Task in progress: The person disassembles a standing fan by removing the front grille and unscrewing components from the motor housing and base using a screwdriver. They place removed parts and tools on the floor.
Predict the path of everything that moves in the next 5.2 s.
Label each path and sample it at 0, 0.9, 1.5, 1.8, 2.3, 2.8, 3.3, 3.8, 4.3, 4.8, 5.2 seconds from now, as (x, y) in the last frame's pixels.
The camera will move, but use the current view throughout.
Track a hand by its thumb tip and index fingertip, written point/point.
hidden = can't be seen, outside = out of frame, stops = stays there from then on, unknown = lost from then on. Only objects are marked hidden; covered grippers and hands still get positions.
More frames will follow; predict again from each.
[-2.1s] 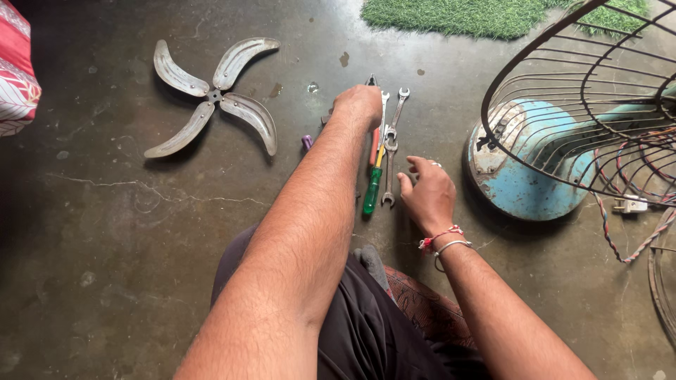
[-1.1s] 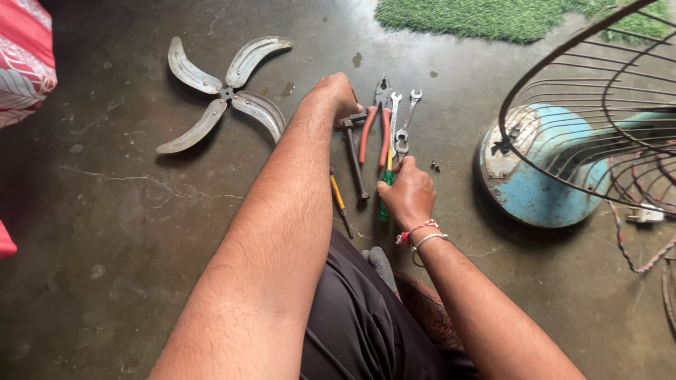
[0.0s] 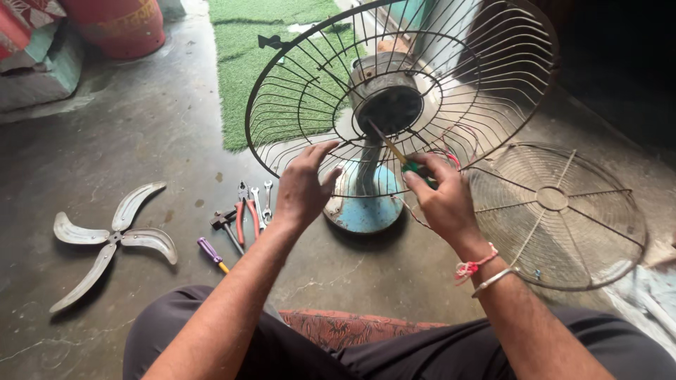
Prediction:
green-handled screwdriver with yellow shaft: (401, 158) (419, 151) (444, 148) (443, 148) (444, 147) (447, 144) (447, 143) (449, 141) (457, 130) (461, 127) (461, 126)
blue fan with rear wire grille: (389, 111) (389, 111) (389, 111) (408, 97) (408, 98) (415, 100) (413, 98) (412, 99) (417, 99) (414, 94) (412, 87)
left hand: (339, 169)/(334, 140) (344, 139)/(349, 120) (398, 92)/(405, 59) (412, 94)/(406, 31) (412, 55)/(401, 39) (399, 91)/(409, 44) (390, 93)/(423, 51) (399, 93)/(419, 50) (400, 92)/(420, 49) (395, 84)/(416, 43) (399, 125)/(406, 96)
right hand: (407, 173)/(407, 156) (424, 167)/(424, 154) (449, 154)/(444, 141) (449, 157)/(443, 146) (448, 154)/(444, 142) (453, 151)/(447, 139) (453, 150)/(447, 139) (454, 147)/(448, 135) (461, 136)/(459, 121) (463, 136)/(461, 117) (468, 137)/(458, 118)

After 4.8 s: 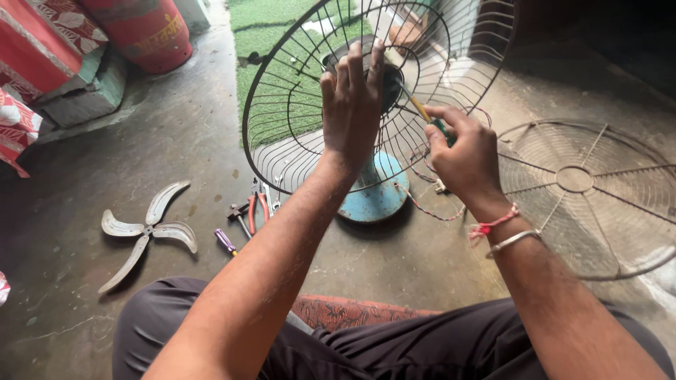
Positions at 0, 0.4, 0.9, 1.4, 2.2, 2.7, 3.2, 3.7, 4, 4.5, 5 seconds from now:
left hand: (365, 81)/(377, 40) (368, 121)/(369, 92) (371, 118)/(362, 78) (378, 97)/(380, 51) (379, 95)/(388, 58) (378, 92)/(385, 58) (374, 92)/(383, 57) (374, 92)/(386, 59) stops

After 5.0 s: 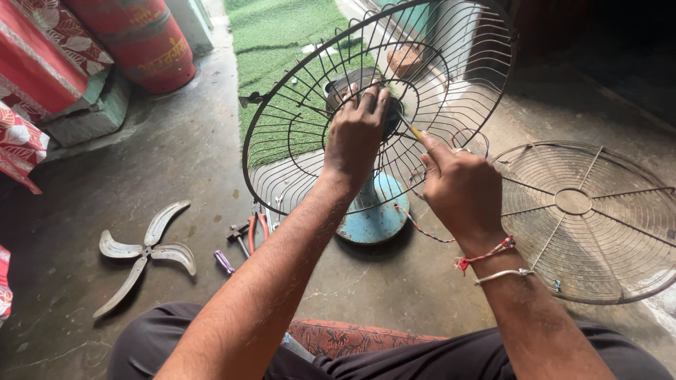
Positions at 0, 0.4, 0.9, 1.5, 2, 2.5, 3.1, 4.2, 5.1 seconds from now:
right hand: (425, 157)/(423, 136) (431, 146)/(421, 146) (422, 159)/(423, 130) (429, 153)/(429, 144) (428, 143)/(442, 152) (423, 144)/(451, 135) (433, 139)/(450, 146) (430, 143)/(446, 149) (430, 145)/(439, 132)

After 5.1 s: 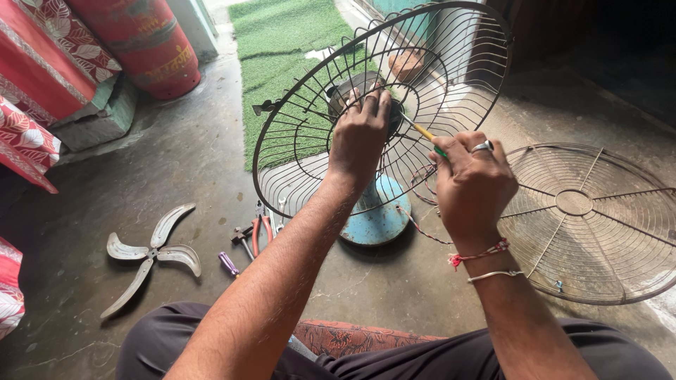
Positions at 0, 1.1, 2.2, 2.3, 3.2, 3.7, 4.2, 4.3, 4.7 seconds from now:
left hand: (370, 121)/(382, 89) (380, 117)/(408, 90) (377, 116)/(382, 94) (378, 115)/(383, 94) (378, 117)/(382, 91) (372, 120)/(382, 90) (372, 124)/(381, 88) (371, 124)/(381, 88) (378, 123)/(384, 96)
right hand: (430, 149)/(438, 137) (427, 151)/(450, 137) (432, 146)/(452, 139) (432, 149)/(451, 133) (440, 145)/(460, 151) (444, 144)/(458, 154) (434, 153)/(463, 132) (437, 150)/(456, 149) (446, 154)/(451, 136)

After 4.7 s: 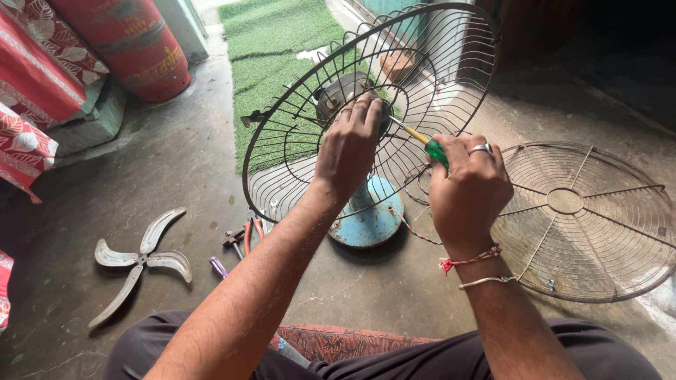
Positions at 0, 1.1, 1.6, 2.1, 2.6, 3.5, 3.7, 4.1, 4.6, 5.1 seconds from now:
green-handled screwdriver with yellow shaft: (427, 141) (440, 137) (441, 165) (393, 250) (378, 264) (382, 218) (399, 187) (393, 184) (390, 185) (385, 188)
blue fan with rear wire grille: (373, 115) (365, 111) (363, 128) stops
small dark screw: hidden hidden (406, 158) (360, 259) (352, 271) (339, 292) stops
left hand: (368, 123)/(374, 96) (383, 113)/(382, 111) (394, 155)/(395, 150) (358, 261)/(355, 261) (349, 272)/(351, 272) (354, 243)/(351, 238) (347, 199)/(346, 193) (348, 178)/(333, 147) (346, 171)/(320, 131) (336, 159)/(314, 124)
right hand: (436, 155)/(440, 137) (445, 142)/(456, 134) (441, 176)/(453, 162) (395, 258)/(406, 245) (382, 268)/(389, 258) (385, 224)/(392, 210) (401, 195)/(408, 185) (394, 186)/(399, 176) (391, 191)/(396, 178) (387, 194)/(392, 183)

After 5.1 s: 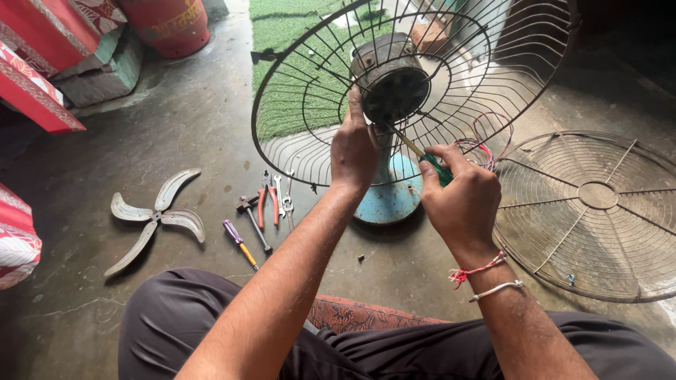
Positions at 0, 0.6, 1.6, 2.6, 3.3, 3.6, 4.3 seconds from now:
green-handled screwdriver with yellow shaft: (421, 155) (417, 160) (412, 160) (405, 162) (409, 159) stops
left hand: (367, 125)/(349, 85) (368, 126)/(354, 84) (375, 130)/(356, 88) (378, 125)/(357, 92) stops
right hand: (423, 161)/(429, 150) (418, 167)/(424, 157) (412, 164)/(410, 152) (408, 168)/(402, 161) (411, 163)/(407, 157) (409, 170)/(412, 153) (428, 160)/(408, 166)

